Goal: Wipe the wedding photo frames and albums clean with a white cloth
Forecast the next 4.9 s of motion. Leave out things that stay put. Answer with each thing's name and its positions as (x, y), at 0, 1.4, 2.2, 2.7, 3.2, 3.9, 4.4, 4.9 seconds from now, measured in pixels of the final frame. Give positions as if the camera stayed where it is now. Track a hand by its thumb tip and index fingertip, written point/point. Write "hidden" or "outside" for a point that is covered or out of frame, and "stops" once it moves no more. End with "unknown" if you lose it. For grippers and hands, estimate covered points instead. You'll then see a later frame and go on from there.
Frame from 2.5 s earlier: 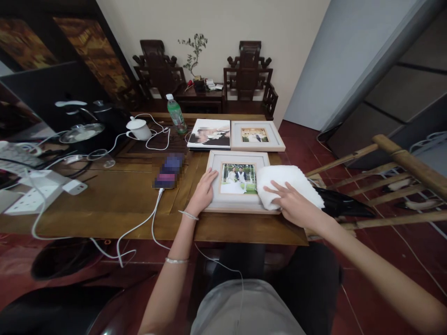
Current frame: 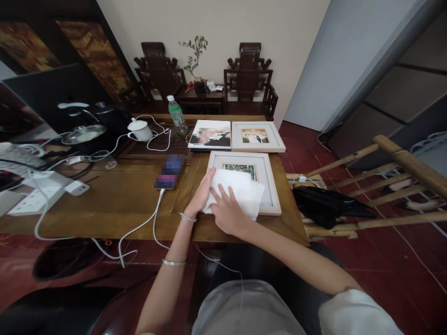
folded white cloth: (235, 194) (274, 161) (272, 168) (272, 184) (263, 171) (260, 160) (262, 198) (260, 163)
left hand: (208, 176)/(216, 168) (210, 188)/(225, 181) (211, 189)/(222, 177) (211, 186)/(223, 175) (211, 187)/(224, 178) (217, 184)/(220, 173) (217, 183)/(221, 172) (212, 186)/(223, 172)
right hand: (215, 213)/(212, 207) (269, 174)/(260, 173) (267, 180)/(257, 177) (272, 201)/(259, 198) (255, 186)/(248, 182) (257, 174)/(246, 167) (261, 215)/(243, 213) (254, 175)/(244, 169)

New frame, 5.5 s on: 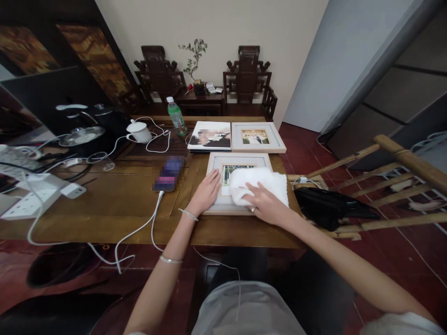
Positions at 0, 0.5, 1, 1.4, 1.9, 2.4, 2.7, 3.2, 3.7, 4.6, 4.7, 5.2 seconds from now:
folded white cloth: (258, 187) (257, 172) (250, 181) (246, 166) (239, 189) (243, 153) (278, 160) (283, 206) (258, 152) (258, 182) (260, 164) (261, 190)
left hand: (221, 184)/(223, 174) (220, 184)/(223, 174) (220, 183)/(222, 175) (220, 182)/(222, 174) (214, 177)/(218, 168) (217, 185)/(223, 175) (213, 188)/(222, 175) stops
right hand: (253, 205)/(241, 200) (250, 187)/(240, 183) (243, 196)/(232, 192) (237, 180)/(229, 177) (230, 209)/(220, 206) (231, 166)/(227, 165) (271, 171)/(262, 171) (280, 226)/(264, 225) (259, 167)/(246, 163) (256, 198)/(241, 192) (258, 179)/(244, 173) (260, 209)/(243, 206)

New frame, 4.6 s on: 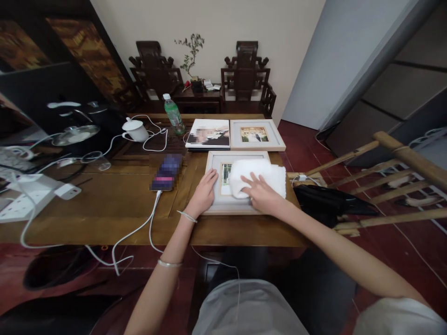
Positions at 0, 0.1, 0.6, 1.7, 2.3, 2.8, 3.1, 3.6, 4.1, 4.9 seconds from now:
folded white cloth: (257, 180) (259, 162) (261, 188) (255, 203) (246, 157) (240, 197) (233, 165) (251, 191) (247, 195) (281, 167)
left hand: (211, 187)/(220, 174) (211, 187)/(221, 174) (212, 187)/(220, 173) (212, 187)/(221, 173) (212, 187)/(221, 173) (214, 177)/(218, 168) (217, 179)/(217, 166) (217, 182)/(219, 170) stops
right hand: (256, 196)/(241, 191) (257, 177)/(243, 171) (260, 207)/(242, 205) (259, 222)/(236, 225) (244, 171)/(230, 166) (235, 214)/(219, 216) (227, 179)/(218, 176) (244, 211)/(234, 211) (228, 212)/(226, 210) (279, 180)/(269, 179)

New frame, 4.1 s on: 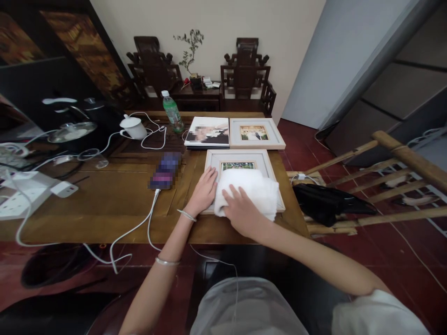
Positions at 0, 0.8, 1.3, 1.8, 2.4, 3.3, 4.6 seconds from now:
folded white cloth: (247, 194) (281, 165) (233, 151) (279, 158) (270, 178) (260, 206) (256, 172)
right hand: (228, 211)/(225, 208) (279, 178)/(268, 177) (222, 163)/(219, 163) (276, 170)/(267, 171) (269, 196)/(254, 194) (264, 229)/(245, 228) (250, 187)/(239, 183)

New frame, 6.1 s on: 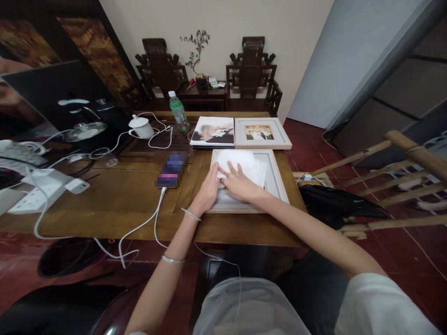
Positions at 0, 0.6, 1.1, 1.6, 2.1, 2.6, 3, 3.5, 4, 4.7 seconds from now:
folded white cloth: (241, 169) (238, 198) (259, 198) (278, 177) (265, 154) (258, 196) (259, 150) (262, 187) (247, 173) (243, 191)
left hand: (218, 177)/(218, 163) (215, 174)/(222, 168) (225, 182)/(225, 171) (224, 183)/(227, 172) (223, 182)/(225, 172) (223, 183)/(226, 172) (223, 183)/(227, 173) (223, 183)/(226, 172) (222, 179)/(222, 164) (220, 179)/(221, 165)
right hand: (229, 185)/(221, 182) (219, 219)/(216, 214) (250, 218)/(238, 215) (276, 193)/(263, 187) (258, 168)/(247, 162) (260, 219)/(242, 215) (256, 164)/(245, 158) (262, 204)/(244, 200) (240, 191)/(229, 184) (232, 209)/(222, 207)

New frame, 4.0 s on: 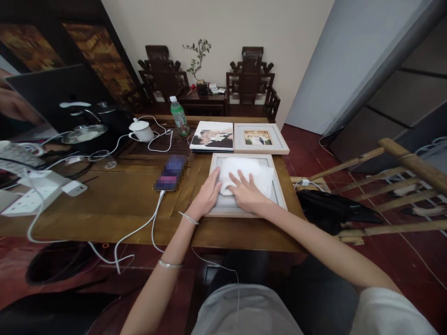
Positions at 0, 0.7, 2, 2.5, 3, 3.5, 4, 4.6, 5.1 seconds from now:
folded white cloth: (245, 177) (242, 195) (283, 164) (275, 189) (268, 164) (268, 196) (265, 163) (265, 191) (265, 164)
left hand: (221, 183)/(221, 168) (218, 183)/(219, 169) (213, 190)/(227, 180) (213, 190)/(227, 179) (213, 189)/(227, 179) (216, 189)/(227, 178) (221, 186)/(225, 176) stops
right hand: (238, 195)/(227, 188) (230, 213)/(221, 211) (277, 174)/(269, 175) (275, 205)/(259, 204) (264, 177)/(254, 173) (268, 215)/(251, 206) (260, 177)/(248, 172) (267, 211)/(247, 205) (260, 179)/(249, 173)

